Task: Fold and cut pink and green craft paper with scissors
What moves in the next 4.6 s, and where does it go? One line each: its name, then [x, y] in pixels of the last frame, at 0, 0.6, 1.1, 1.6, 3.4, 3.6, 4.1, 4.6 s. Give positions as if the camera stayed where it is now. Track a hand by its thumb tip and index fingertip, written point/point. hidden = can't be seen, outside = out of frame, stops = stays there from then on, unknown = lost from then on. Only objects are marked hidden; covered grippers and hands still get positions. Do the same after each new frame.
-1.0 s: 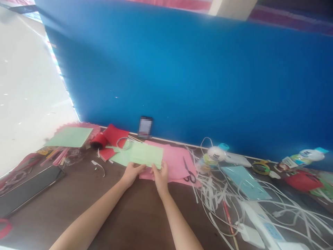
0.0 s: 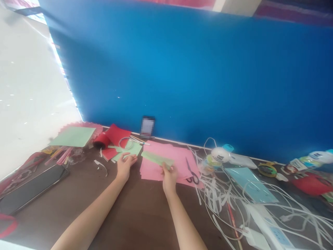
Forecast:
light green paper sheet: [157, 159] [152, 156] [151, 155] [150, 154] hidden [147, 152] [148, 154] [152, 154]
left hand: [134, 156]/[132, 155] [140, 160]/[137, 155] [138, 158]/[139, 155] [138, 159]/[138, 152] unknown
right hand: [163, 163]/[168, 166] [160, 164]/[162, 163] [156, 166]/[157, 166] [156, 166]/[157, 167] [166, 164]/[170, 162] [156, 163]/[156, 162] [152, 164]/[151, 168] [155, 165]/[155, 170]

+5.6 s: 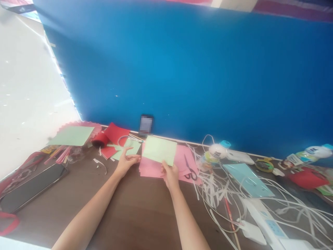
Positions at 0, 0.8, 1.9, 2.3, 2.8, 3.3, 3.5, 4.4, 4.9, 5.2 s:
light green paper sheet: [160, 151] [153, 153] [150, 153] [149, 154] [149, 154] [148, 153] [153, 170] [144, 169] stops
left hand: [139, 158]/[134, 149] [143, 163]/[138, 152] [139, 157]/[136, 150] [139, 159]/[139, 150] [142, 164]/[139, 148] [140, 162]/[138, 148] [133, 157]/[135, 149] [144, 171]/[147, 162] stops
right hand: [162, 161]/[162, 165] [159, 162]/[159, 167] [159, 161]/[159, 163] [157, 165]/[156, 160] [157, 163]/[157, 159] [160, 162]/[162, 160] [168, 160]/[166, 156] [179, 163]/[176, 158] [196, 173]/[195, 173] [190, 173]/[193, 176]

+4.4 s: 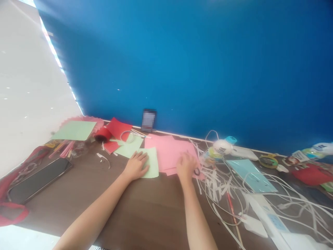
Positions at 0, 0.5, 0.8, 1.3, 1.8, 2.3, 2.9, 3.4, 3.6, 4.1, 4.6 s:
light green paper sheet: [147, 163] [148, 163] [147, 163] [146, 162] [148, 163] [154, 153] [154, 151] [148, 150] [139, 147] [135, 143] [136, 144]
black-handled scissors: [193, 165] [193, 165] [194, 165] [191, 163] [189, 160] [176, 160] [177, 159] [172, 158] [164, 157] [152, 166] [153, 163]
left hand: [147, 166]/[149, 157] [147, 165]/[149, 158] [147, 165]/[149, 158] [147, 166]/[149, 158] [147, 165]/[149, 158] [147, 161]/[146, 155] [147, 155]/[147, 159] [152, 162]/[150, 163] [146, 157]/[145, 154] [144, 153]/[143, 148] unknown
right hand: [182, 158]/[179, 153] [199, 168]/[198, 168] [193, 168]/[196, 171] [192, 167]/[192, 165] [182, 160]/[183, 166] [166, 161]/[170, 162] [167, 160]/[169, 162] [161, 160]/[164, 162] [159, 163]/[160, 169] [149, 171]/[154, 179] [154, 167]/[150, 177]

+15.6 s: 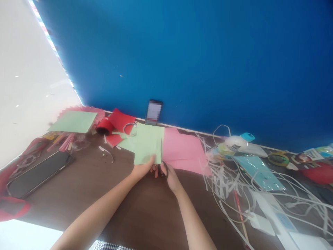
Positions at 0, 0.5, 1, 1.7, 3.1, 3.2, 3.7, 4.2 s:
light green paper sheet: [149, 144] [150, 144] [151, 145] [152, 146] [154, 147] stops
left hand: [156, 153]/[153, 169] [156, 154]/[153, 170] [158, 154]/[154, 171] [158, 156]/[155, 172] [160, 158]/[157, 171] stops
right hand: [161, 162]/[155, 171] [161, 162]/[154, 169] [161, 161]/[157, 171] [162, 161]/[158, 171] [165, 160]/[159, 168] [165, 160]/[159, 167] [165, 160]/[161, 167] [166, 159]/[163, 167]

